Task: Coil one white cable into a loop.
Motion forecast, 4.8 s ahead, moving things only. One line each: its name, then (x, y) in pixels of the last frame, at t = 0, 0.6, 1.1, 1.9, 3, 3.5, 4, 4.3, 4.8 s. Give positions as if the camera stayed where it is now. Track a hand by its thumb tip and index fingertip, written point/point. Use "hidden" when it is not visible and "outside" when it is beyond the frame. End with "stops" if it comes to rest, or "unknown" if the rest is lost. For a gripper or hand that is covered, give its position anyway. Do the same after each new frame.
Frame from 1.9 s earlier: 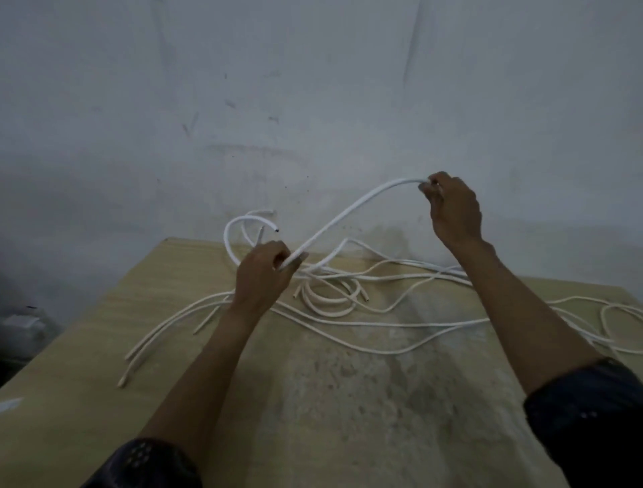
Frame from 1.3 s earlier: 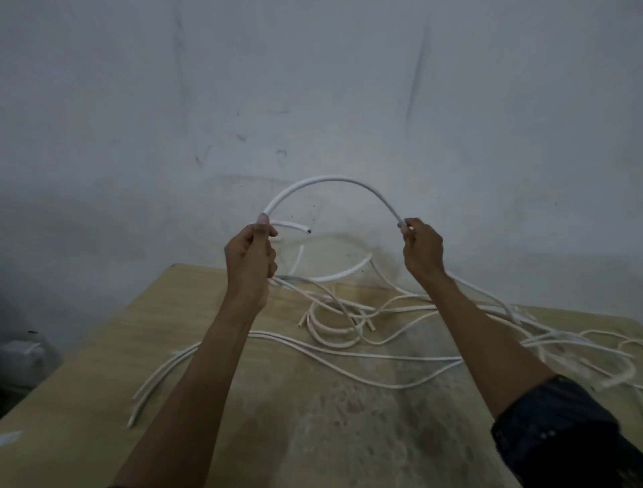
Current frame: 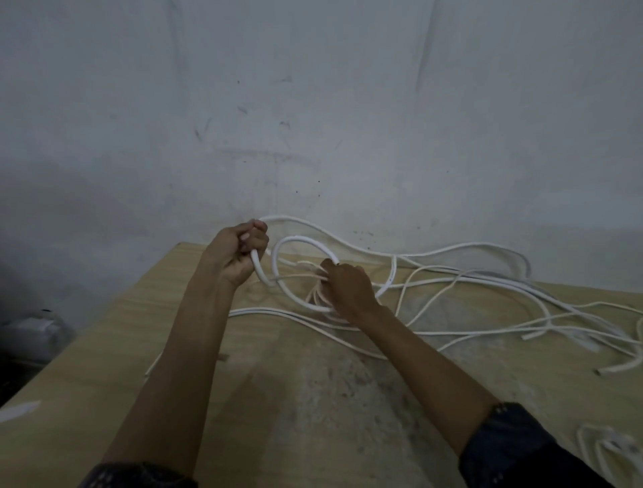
thick white cable: (347, 244) (352, 236) (388, 186) (345, 96) (298, 184) (330, 210) (295, 246) (304, 241) (316, 254)
left hand: (257, 227)/(256, 225) (264, 213)/(261, 211) (290, 192)/(306, 193) (242, 209)/(258, 219) (332, 187)/(351, 209) (261, 177)/(287, 194) (258, 187)/(261, 194) (256, 187)/(268, 195) (266, 174)/(276, 211)
right hand: (319, 277)/(323, 273) (297, 300)/(299, 280) (423, 230)/(441, 223) (437, 119)/(435, 158) (336, 228)/(326, 244) (374, 228)/(365, 251) (347, 269)/(355, 275) (373, 265)/(382, 277) (376, 280)/(383, 272)

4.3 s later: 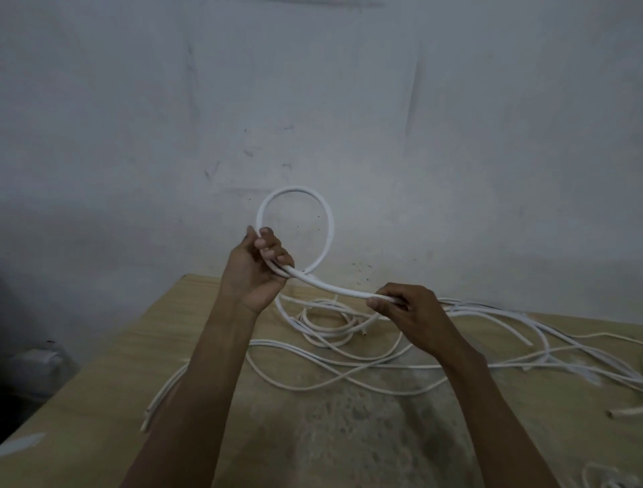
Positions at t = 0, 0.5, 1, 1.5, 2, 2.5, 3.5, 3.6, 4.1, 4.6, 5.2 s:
thick white cable: (301, 275) (313, 287) (379, 230) (369, 240) (335, 290) (384, 352) (366, 284) (371, 288) (374, 294) (383, 283) (318, 263)
left hand: (258, 225)/(268, 233) (267, 215)/(275, 248) (334, 233)/(331, 274) (332, 239)/(332, 274) (286, 215)/(283, 252) (365, 278)/(333, 295) (368, 291)/(382, 298) (370, 296)/(384, 305) (377, 305)/(363, 315) (375, 278)/(377, 298) (280, 236)/(292, 255)
right hand: (367, 298)/(375, 309) (370, 312)/(376, 304) (417, 240)/(437, 220) (396, 253)/(393, 253) (398, 288)/(394, 299) (420, 262)/(410, 264) (391, 264)/(387, 256) (396, 261)/(383, 285) (383, 282)/(385, 290) (391, 279)/(389, 273) (330, 296)/(321, 313)

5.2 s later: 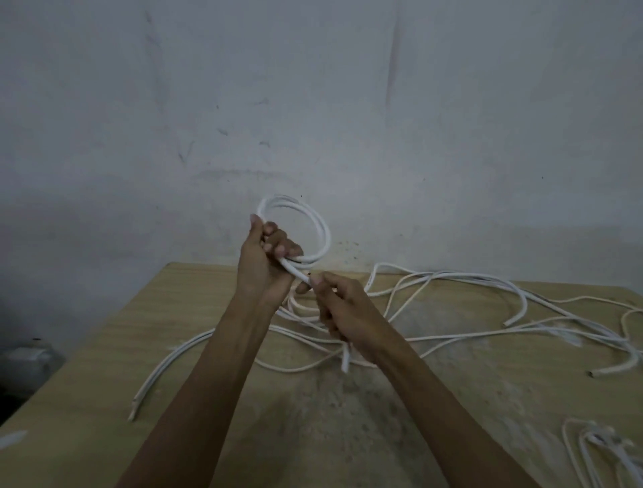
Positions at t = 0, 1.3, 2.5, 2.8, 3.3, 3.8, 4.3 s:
thick white cable: (298, 241) (336, 249) (361, 291) (365, 325) (374, 364) (387, 344) (414, 385)
left hand: (258, 216)/(272, 235) (295, 228)/(299, 273) (345, 247)/(323, 286) (346, 282)/(338, 312) (368, 304)/(359, 349) (349, 290)/(356, 311) (449, 441)/(405, 424)
right hand: (312, 275)/(304, 292) (399, 252)/(401, 257) (400, 242)/(392, 282) (400, 278)/(392, 324) (413, 314)/(392, 349) (430, 298)/(413, 322) (459, 341)/(442, 373)

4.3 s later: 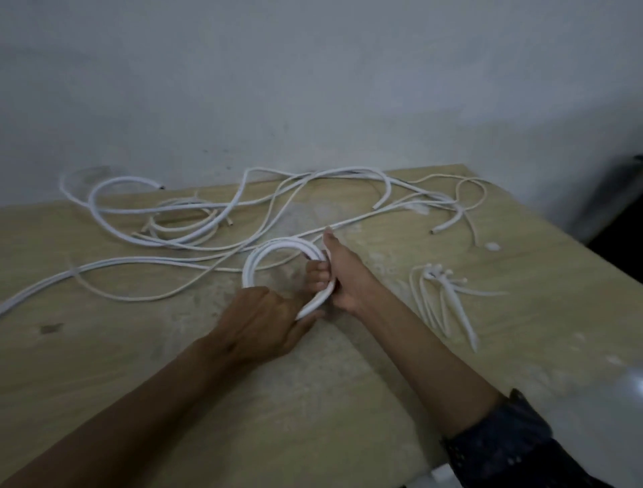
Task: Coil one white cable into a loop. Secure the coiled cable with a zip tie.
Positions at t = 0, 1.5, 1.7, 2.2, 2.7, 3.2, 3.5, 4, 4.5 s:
thick white cable: (288, 274) (240, 262) (234, 258) (249, 259) (244, 254) (238, 276) (236, 276) (238, 282) (235, 265)
white zip tie: hidden (276, 244) (264, 260) (281, 285) (254, 290) (268, 275) (266, 270) (265, 285) (243, 265)
left hand: (318, 309)/(287, 309) (210, 239)/(228, 296) (212, 238)/(228, 293) (234, 251)/(242, 298) (231, 247)/(232, 268) (265, 284)/(257, 272) (262, 277)/(256, 269) (258, 281)/(254, 273) (217, 232)/(209, 285)
right hand: (326, 225)/(312, 256) (279, 272)/(275, 266) (268, 283)/(264, 275) (266, 280)/(258, 272) (253, 289)/(249, 278) (270, 277)/(268, 264) (270, 276)/(273, 259) (269, 274)/(264, 252) (267, 278)/(264, 272)

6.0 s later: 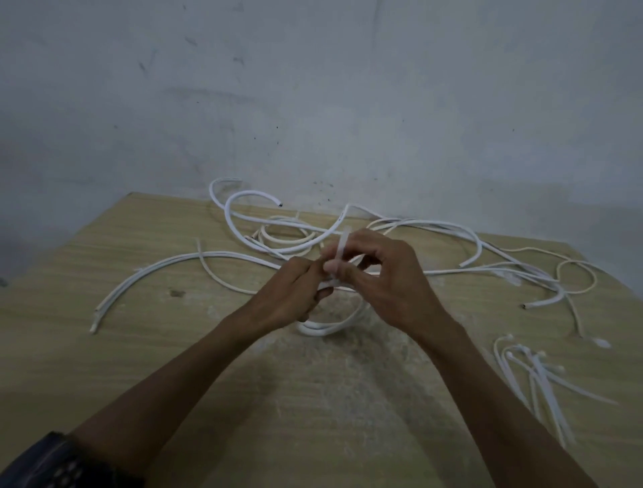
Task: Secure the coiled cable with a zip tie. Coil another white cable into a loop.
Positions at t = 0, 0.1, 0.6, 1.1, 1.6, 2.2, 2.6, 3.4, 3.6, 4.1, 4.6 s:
thick white cable: (332, 307) (329, 303) (331, 314) (222, 307) outside outside (36, 333) stops
thick white cable: (349, 205) (349, 205) (349, 205) (349, 205) (349, 205) (349, 205) (349, 205) (312, 241) (317, 190) (346, 170) (363, 152)
white zip tie: (340, 253) (341, 255) (342, 268) (236, 221) (60, 258) (66, 285) stops
left hand: (333, 255)/(327, 294) (329, 261)/(329, 294) (331, 254)/(328, 289) (228, 242)/(235, 270) (21, 270)/(27, 308) (52, 272)/(38, 280) (247, 240)/(236, 233) (283, 254)/(269, 235) (284, 218)/(270, 187) (312, 197)/(279, 140) (304, 176)/(272, 189)
right hand: (328, 261)/(326, 247) (332, 260)/(328, 253) (347, 250)/(345, 248) (274, 242)/(265, 273) (94, 283)/(90, 305) (103, 302)/(116, 302) (264, 215)/(271, 210) (324, 245)/(322, 239) (336, 190)/(333, 187) (362, 172)/(362, 166) (381, 210)/(393, 181)

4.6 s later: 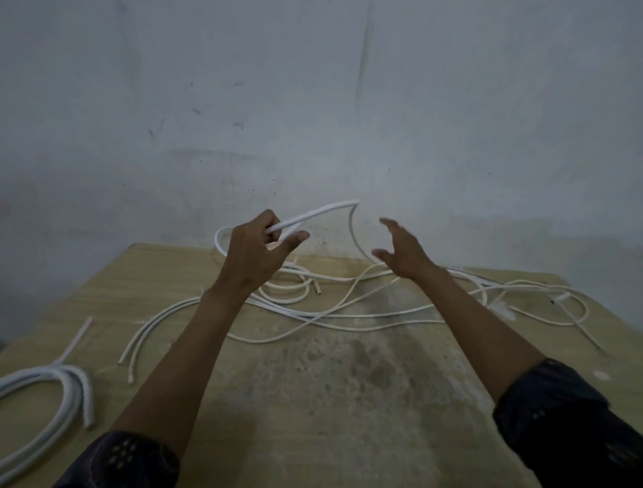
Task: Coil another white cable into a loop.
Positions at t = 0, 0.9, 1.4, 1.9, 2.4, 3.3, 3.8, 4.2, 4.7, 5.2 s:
thick white cable: (354, 203) (382, 126) (332, 169) (328, 158) (275, 221) (325, 237) (326, 235) (324, 269) (317, 279) (338, 334)
left hand: (301, 229)/(272, 241) (263, 198)/(269, 233) (225, 207)/(240, 245) (251, 186)/(254, 228) (230, 216)/(269, 236) (242, 212)/(250, 226) (218, 214)/(222, 231) (260, 217)/(258, 238) (238, 220)/(235, 241) (300, 257)/(280, 274)
right hand: (374, 252)/(383, 224) (369, 154)/(368, 160) (348, 224)/(347, 230) (322, 163)/(328, 153) (279, 226)/(274, 234) (394, 236)/(384, 257) (418, 233)/(428, 241) (389, 248)/(388, 239) (435, 221)/(434, 222) (470, 232)/(468, 232)

